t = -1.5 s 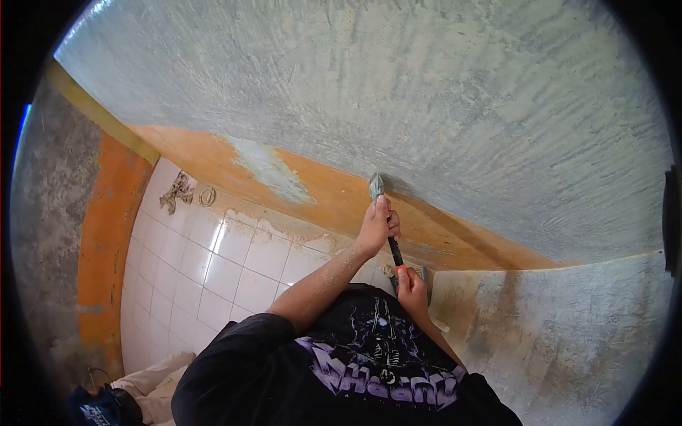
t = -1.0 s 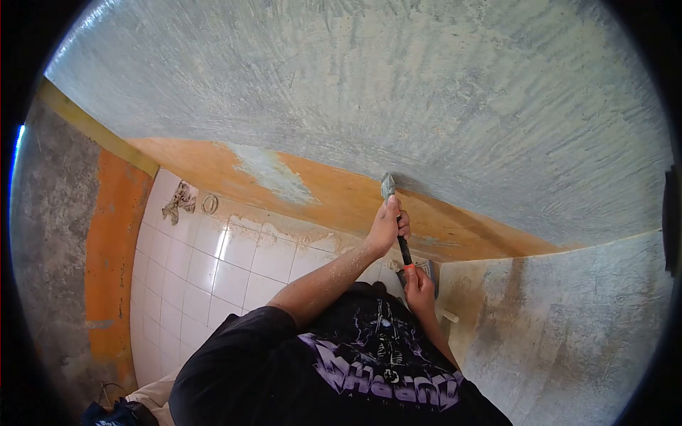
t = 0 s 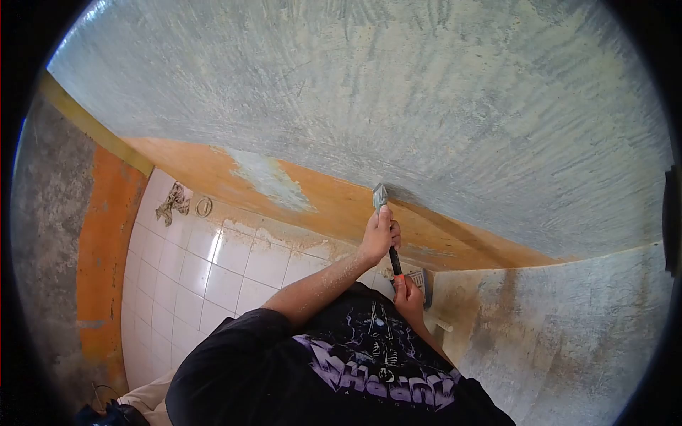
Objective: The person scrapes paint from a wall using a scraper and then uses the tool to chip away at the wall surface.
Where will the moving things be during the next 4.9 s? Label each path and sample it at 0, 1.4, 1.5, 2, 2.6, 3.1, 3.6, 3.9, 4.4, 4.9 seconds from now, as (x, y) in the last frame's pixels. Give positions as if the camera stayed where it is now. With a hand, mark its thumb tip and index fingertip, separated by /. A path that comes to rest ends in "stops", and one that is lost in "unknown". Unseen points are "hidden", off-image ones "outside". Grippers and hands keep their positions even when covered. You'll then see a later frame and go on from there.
paint scraper with black and orange handle: (391, 242) (396, 241) (394, 241) (373, 232) (386, 239) (391, 241) (378, 235) (371, 232) (379, 236) (368, 232)
left hand: (384, 205)/(391, 220) (385, 203)/(393, 219) (384, 203)/(392, 218) (358, 191)/(367, 207) (377, 200)/(385, 216) (381, 203)/(389, 218) (367, 197)/(375, 212) (355, 194)/(365, 209) (367, 198)/(376, 214) (354, 194)/(364, 209)
right hand: (399, 279)/(396, 284) (405, 277)/(403, 282) (405, 276)/(403, 279) (388, 265)/(389, 273) (397, 276)/(394, 281) (401, 276)/(398, 280) (395, 270)/(392, 276) (386, 267)/(383, 272) (391, 273)/(388, 277) (382, 267)/(381, 273)

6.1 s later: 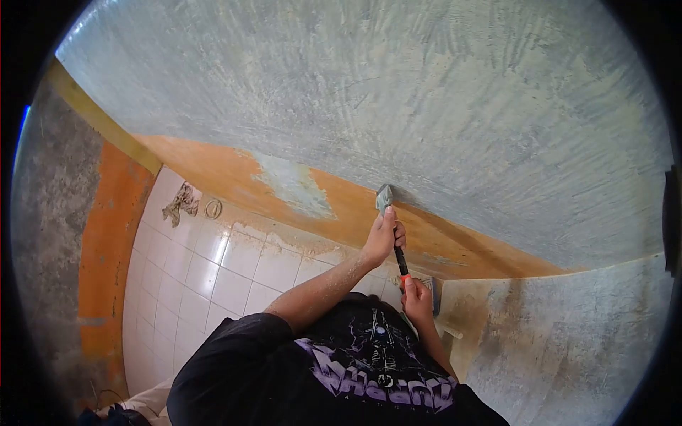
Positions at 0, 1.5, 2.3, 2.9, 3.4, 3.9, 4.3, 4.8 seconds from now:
paint scraper with black and orange handle: (396, 244) (367, 225) (396, 245) (370, 232) (398, 244) (393, 243) (372, 233) (387, 241)
left hand: (389, 206)/(396, 220) (345, 187)/(360, 198) (386, 204)/(393, 219) (355, 192)/(365, 205) (389, 205)/(396, 220) (383, 203)/(390, 219) (358, 193)/(367, 207) (377, 200)/(385, 215)
right hand: (409, 278)/(402, 289) (389, 263)/(383, 264) (407, 282)/(401, 281) (388, 268)/(382, 270) (410, 283)/(404, 283) (405, 281)/(399, 281) (389, 269)/(384, 271) (403, 277)/(395, 280)

